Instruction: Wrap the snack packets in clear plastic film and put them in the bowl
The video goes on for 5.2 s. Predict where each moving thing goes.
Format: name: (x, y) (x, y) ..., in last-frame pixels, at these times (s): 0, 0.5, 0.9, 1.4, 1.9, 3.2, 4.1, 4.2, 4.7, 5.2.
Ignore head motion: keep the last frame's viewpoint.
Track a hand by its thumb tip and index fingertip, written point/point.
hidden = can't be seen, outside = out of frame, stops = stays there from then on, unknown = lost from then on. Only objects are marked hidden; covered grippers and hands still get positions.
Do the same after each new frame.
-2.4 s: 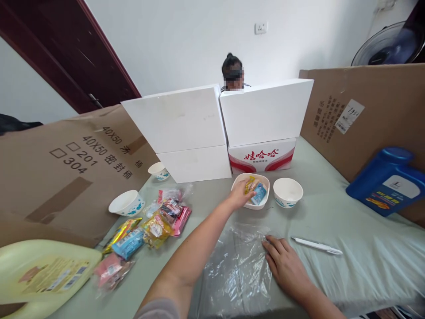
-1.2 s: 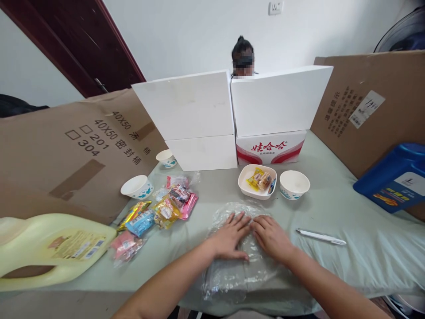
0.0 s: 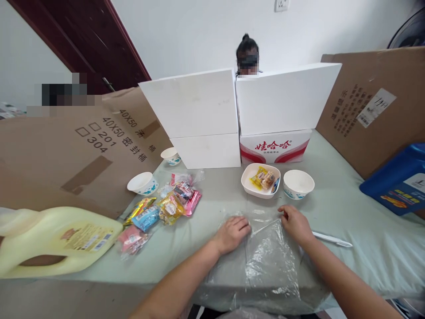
clear plastic film sheet: (260, 257) (258, 254) (258, 246) (247, 244) (255, 249) (253, 238) stops
left hand: (242, 228)/(248, 224) (249, 231)/(250, 219) (247, 235)/(246, 215) (251, 234)/(252, 214) (212, 288)/(229, 260) (223, 227)/(222, 222) (267, 264)/(266, 234) (266, 265)/(265, 233) (255, 251)/(262, 240) (257, 255)/(266, 239)
right hand: (285, 215)/(280, 211) (272, 223)/(269, 223) (301, 210)/(296, 209) (266, 226)/(256, 205) (290, 258)/(288, 262) (282, 226)/(278, 221) (278, 252)/(273, 243) (283, 258)/(279, 244) (294, 258)/(295, 240) (303, 260)/(301, 251)

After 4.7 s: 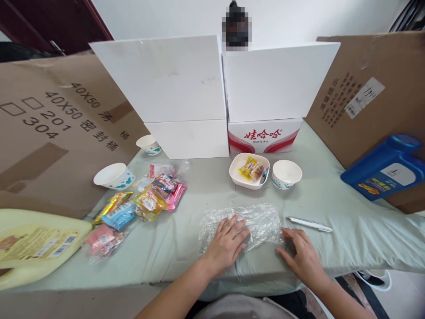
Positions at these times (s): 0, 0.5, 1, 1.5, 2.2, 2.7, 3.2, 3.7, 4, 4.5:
clear plastic film sheet: (243, 227) (242, 227) (242, 227) (244, 228) (244, 230) (245, 231) (243, 228) (244, 229) (253, 245) (238, 239)
left hand: (242, 243)/(250, 232) (244, 246)/(254, 230) (244, 246)/(253, 230) (244, 245)/(254, 230) (213, 266)/(217, 255) (204, 232)/(208, 233) (213, 216)/(215, 213) (220, 222)/(219, 210) (249, 249)/(248, 241) (251, 282)/(252, 251)
right hand: (280, 246)/(281, 230) (289, 248)/(287, 240) (283, 243)/(283, 235) (290, 239)/(286, 239) (283, 252)/(277, 247) (282, 234)/(278, 234) (269, 224)/(269, 215) (270, 271)/(260, 245) (284, 283)/(273, 278) (247, 230)/(236, 234)

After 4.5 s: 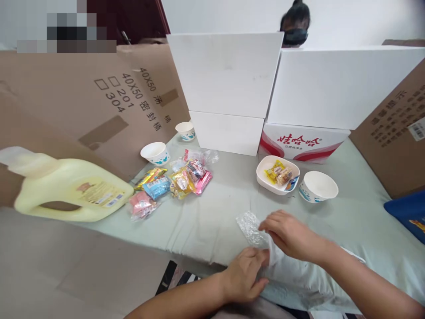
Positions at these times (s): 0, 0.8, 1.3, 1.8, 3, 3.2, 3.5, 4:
left hand: (266, 283)/(272, 254) (259, 273)/(268, 260) (257, 270)/(264, 255) (247, 237)/(245, 241) (255, 245)/(265, 242) (248, 236)/(259, 219) (250, 237)/(261, 227) (258, 241)/(261, 243)
right hand: (272, 232)/(260, 233) (237, 223)/(238, 223) (233, 218)/(235, 220) (245, 209)/(242, 206) (272, 255)/(268, 258) (268, 227)/(265, 228) (264, 224)/(263, 228) (270, 230)/(263, 219)

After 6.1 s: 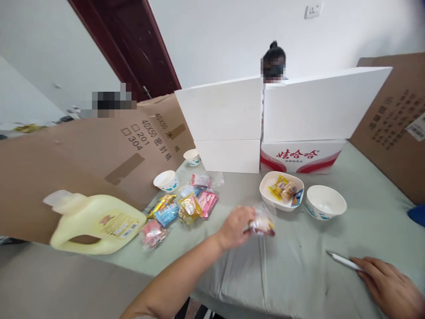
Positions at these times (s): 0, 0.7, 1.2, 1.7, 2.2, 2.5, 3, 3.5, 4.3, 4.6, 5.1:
clear plastic film sheet: (262, 220) (278, 247) (283, 248) (266, 241) (270, 244) (266, 254) (262, 250) (268, 245) (263, 251) (265, 259) (266, 262)
yellow and brown snack packets: (260, 226) (269, 247) (270, 247) (267, 244) (267, 242) (267, 244) (266, 236) (283, 181) (276, 196) stops
white utility knife: (347, 261) (307, 250) (361, 270) stops
left hand: (252, 230)/(257, 223) (256, 253)/(261, 245) (260, 249)/(255, 234) (228, 243)/(226, 244) (253, 243)/(257, 238) (255, 306)/(255, 305) (249, 265)/(253, 257) (248, 266)/(254, 258) (243, 288)/(248, 263) (242, 283)/(248, 288) (228, 283)/(227, 271)
right hand: (360, 270)/(351, 264) (322, 254)/(308, 247) (319, 260)/(310, 255) (292, 247)/(286, 239) (290, 274)/(284, 276) (290, 247)/(283, 242) (271, 245)/(259, 226) (282, 184)/(282, 171) (289, 314)/(276, 280) outside/(278, 302) (302, 280)/(296, 279)

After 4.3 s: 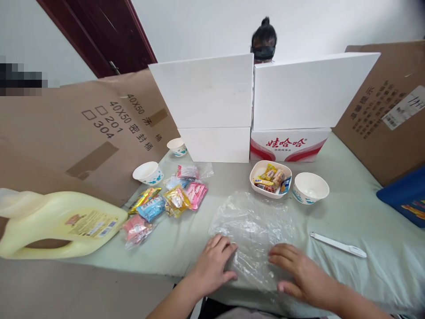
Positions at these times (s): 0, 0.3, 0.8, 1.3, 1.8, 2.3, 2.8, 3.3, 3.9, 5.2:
clear plastic film sheet: (254, 237) (255, 244) (256, 248) (246, 242) (258, 242) (238, 244) (257, 252) (259, 240) (258, 234) (267, 243)
left hand: (235, 273)/(239, 249) (233, 269)/(240, 272) (220, 271)/(219, 260) (213, 229)/(213, 217) (249, 257)/(256, 235) (214, 241)/(211, 220) (213, 263)/(221, 266) (225, 224)/(227, 218) (251, 241)/(254, 225) (259, 271)/(273, 255)
right hand: (278, 291)/(266, 262) (286, 298)/(268, 281) (289, 259)/(284, 259) (276, 232)/(275, 225) (292, 221)/(292, 216) (262, 256)/(259, 229) (298, 289)/(289, 278) (294, 240)/(291, 238) (261, 254)/(258, 229) (269, 230)/(265, 233)

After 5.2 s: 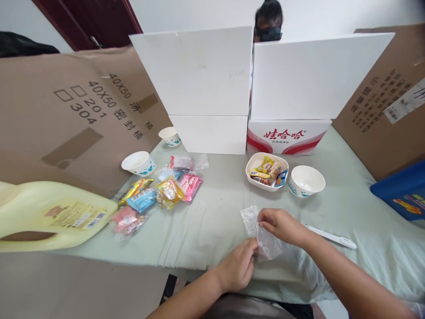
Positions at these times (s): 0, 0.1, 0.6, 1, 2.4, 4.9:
clear plastic film sheet: (261, 235) (260, 233) (258, 231) (261, 236) (256, 229) (305, 185)
left hand: (252, 261)/(266, 246) (252, 261)/(264, 245) (254, 257)/(260, 251) (252, 224)/(252, 226) (244, 227)/(257, 212) (210, 160)/(206, 156)
right hand: (263, 222)/(259, 225) (256, 219)/(254, 220) (251, 212)/(251, 212) (254, 212)/(254, 210) (262, 219)/(260, 222) unknown

